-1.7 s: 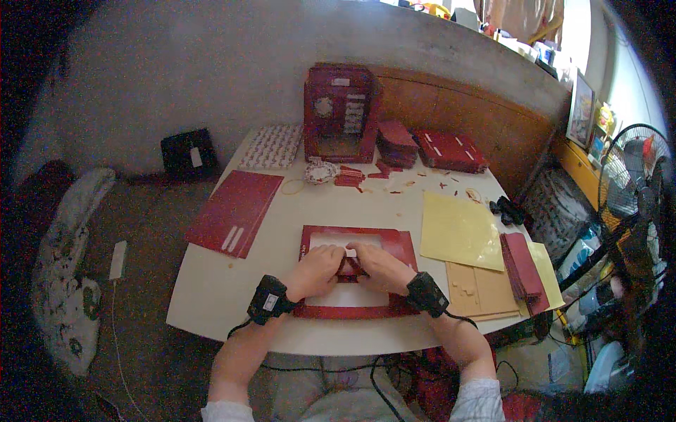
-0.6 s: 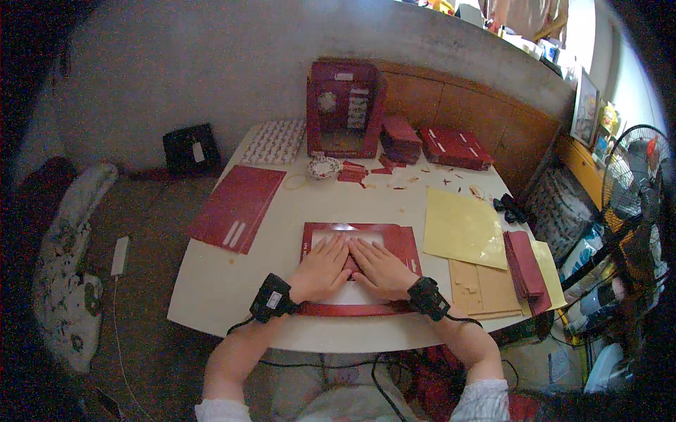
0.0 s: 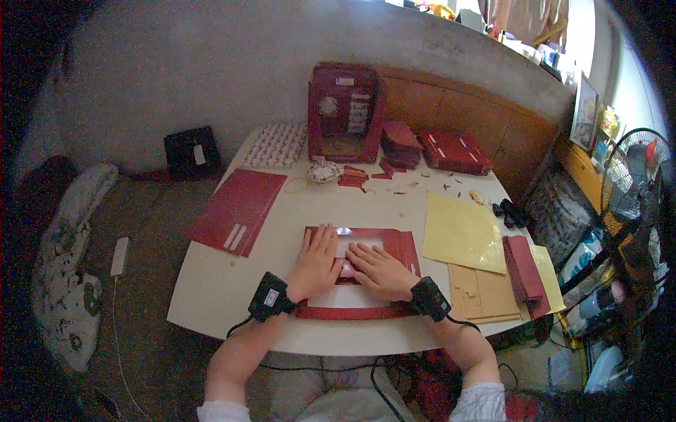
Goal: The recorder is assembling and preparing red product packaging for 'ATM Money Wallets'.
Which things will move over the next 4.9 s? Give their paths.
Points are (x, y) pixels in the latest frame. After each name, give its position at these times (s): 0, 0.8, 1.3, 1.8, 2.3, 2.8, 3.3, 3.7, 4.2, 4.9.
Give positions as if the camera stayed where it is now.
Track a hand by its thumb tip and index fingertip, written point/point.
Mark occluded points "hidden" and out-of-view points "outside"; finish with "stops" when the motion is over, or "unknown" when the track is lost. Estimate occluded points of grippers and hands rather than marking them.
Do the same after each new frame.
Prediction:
red windowed wallet box: (356, 272) (357, 270) (358, 269) (360, 270) (358, 273) (360, 273) (343, 276) (337, 289) stops
left hand: (340, 260)/(334, 233) (337, 253)/(332, 230) (332, 230)/(329, 227) (335, 231)/(331, 230) (308, 235)/(299, 232) (305, 232)/(296, 235) (313, 232)/(301, 232) (337, 236)/(333, 233) (337, 236)/(334, 233) (329, 235)/(326, 233)
right hand: (356, 274)/(350, 250) (361, 253)/(361, 232) (356, 228)/(356, 225) (356, 230)/(358, 228) (374, 229)/(377, 230) (378, 228)/(383, 229) (391, 254)/(405, 257) (358, 234)/(361, 234) (353, 237)/(358, 236) (347, 237)/(351, 233)

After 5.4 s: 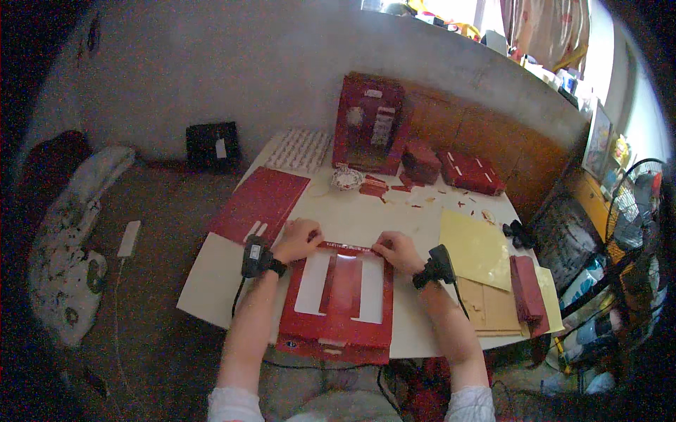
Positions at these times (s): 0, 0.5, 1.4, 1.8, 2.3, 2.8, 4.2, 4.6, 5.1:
red windowed wallet box: (340, 298) (361, 287) (361, 288) (360, 289) (359, 285) (357, 291) stops
left hand: (322, 239)/(318, 235) (333, 233)/(328, 223) (375, 294)/(366, 251) (371, 294)/(365, 250) (354, 269)/(345, 245) (354, 272)/(347, 253) (353, 275)/(349, 244) (356, 279)/(352, 245) (357, 281)/(352, 246)
right hand: (374, 247)/(378, 246) (388, 233)/(391, 232) (365, 276)/(370, 247) (364, 281)/(372, 249) (370, 273)/(374, 257) (364, 276)/(369, 254) (359, 290)/(361, 258) (366, 285)/(363, 258) (367, 286)/(363, 259)

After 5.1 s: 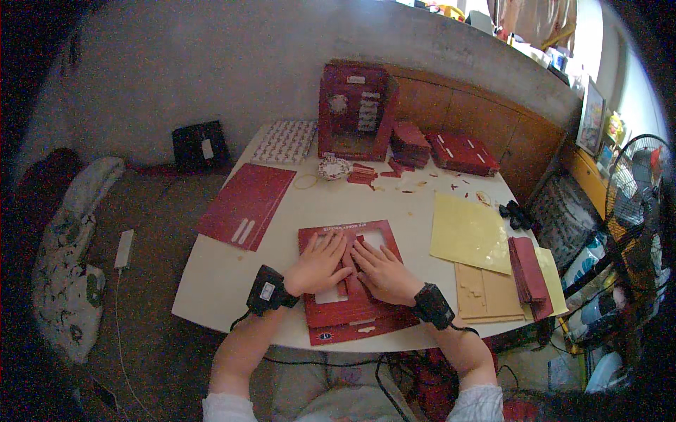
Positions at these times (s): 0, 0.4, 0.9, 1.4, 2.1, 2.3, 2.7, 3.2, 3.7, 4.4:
red windowed wallet box: (354, 280) (354, 280) (355, 279) (363, 272) (379, 260) (375, 251) (371, 252) (370, 252) (367, 255) (364, 257)
left hand: (350, 271)/(343, 235) (354, 282)/(342, 235) (356, 277)/(343, 234) (341, 248)/(341, 233) (314, 207)/(312, 206) (296, 198)/(325, 203) (319, 217)/(369, 229) (315, 218)/(370, 229) (317, 218)/(364, 221) (312, 219)/(354, 220)
right hand: (360, 275)/(354, 248) (361, 276)/(354, 248) (362, 274)/(355, 246) (377, 263)/(362, 241) (387, 246)/(382, 227) (390, 237)/(382, 219) (388, 238)/(375, 216) (385, 241)/(373, 216) (384, 242)/(372, 215) (389, 251)/(369, 214)

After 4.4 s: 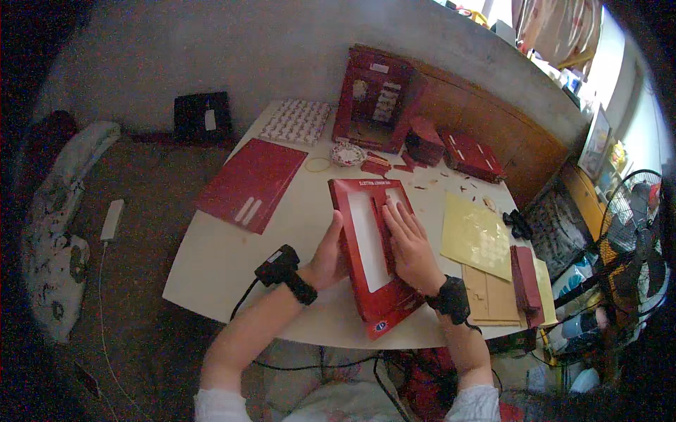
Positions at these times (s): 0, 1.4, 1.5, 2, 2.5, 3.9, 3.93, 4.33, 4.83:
red windowed wallet box: (378, 251) (393, 248) (393, 245) (380, 261) (375, 259) stops
left hand: (333, 207)/(370, 211) (378, 238)/(379, 227) (370, 231)/(373, 221) (355, 242)/(365, 227) (355, 259)/(356, 248) (369, 269)/(370, 239) (369, 269)/(370, 239) (369, 267)/(372, 236) (366, 260)/(366, 233)
right hand: (401, 247)/(387, 207) (404, 240)/(411, 199) (404, 240)/(413, 198) (377, 257)/(372, 219) (371, 262)/(366, 241) (385, 263)/(376, 233) (383, 264)/(376, 233) (374, 262)/(378, 231) (374, 264)/(374, 235)

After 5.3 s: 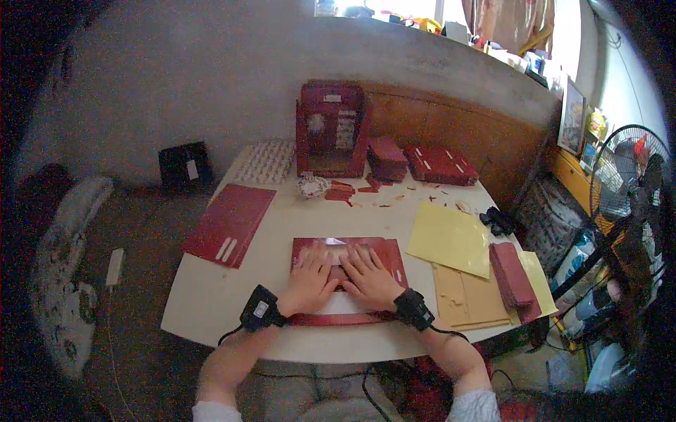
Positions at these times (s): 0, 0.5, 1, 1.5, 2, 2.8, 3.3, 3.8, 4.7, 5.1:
red windowed wallet box: (346, 280) (348, 279) (347, 278) (346, 277) (348, 278) (350, 279) (352, 279) (347, 274) (348, 258) (348, 254)
left hand: (334, 280)/(330, 253) (329, 270)/(323, 246) (332, 270)/(325, 248) (332, 271)/(324, 247) (332, 272)/(320, 249) (332, 271)/(318, 248) (332, 273)/(318, 248) (332, 264)/(318, 241) (340, 302)/(340, 295) (341, 302)/(337, 296)
right hand: (346, 283)/(344, 256) (349, 273)/(350, 254) (342, 237)/(343, 233) (333, 238)/(338, 235) (311, 237)/(313, 234) (356, 239)/(359, 237) (372, 241)/(375, 239) (375, 242)/(380, 235) (360, 303)/(357, 294) (361, 298)/(359, 292)

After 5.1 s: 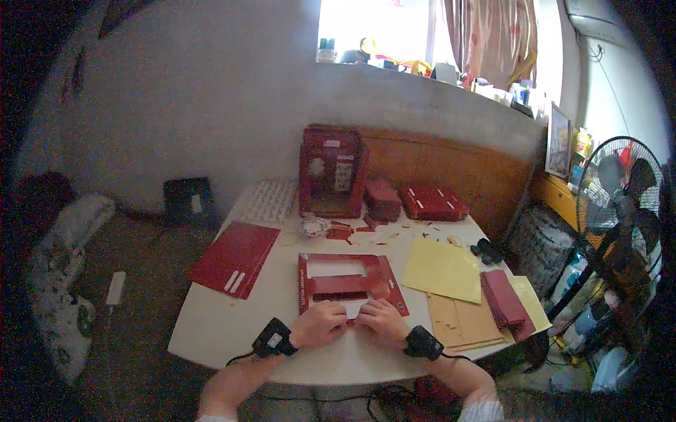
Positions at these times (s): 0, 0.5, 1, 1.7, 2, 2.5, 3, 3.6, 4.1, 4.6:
red windowed wallet box: (350, 287) (354, 286) (352, 286) (359, 291) (364, 276) (418, 259) (428, 268) (428, 268) (435, 274) (435, 274)
red card sheet with white back: (235, 258) (235, 258) (235, 258) (235, 258) (235, 258) (235, 258) (239, 257) (240, 224) (281, 214) (361, 297)
left hand: (344, 330)/(340, 325) (327, 326)/(322, 320) (333, 326)/(324, 319) (322, 291)/(315, 283) (265, 273)/(249, 261) (254, 277)/(237, 271) (254, 271)/(243, 276) (234, 256)/(232, 256) (241, 248)/(244, 250) (323, 295)/(323, 292)
right hand: (362, 327)/(360, 321) (379, 317)/(379, 311) (376, 317)/(377, 310) (361, 326)/(362, 313) (369, 316)/(370, 302) (409, 285)/(416, 275) (414, 291)/(423, 283) (412, 284)/(420, 278) (397, 288)/(402, 278) (396, 287)/(391, 287)

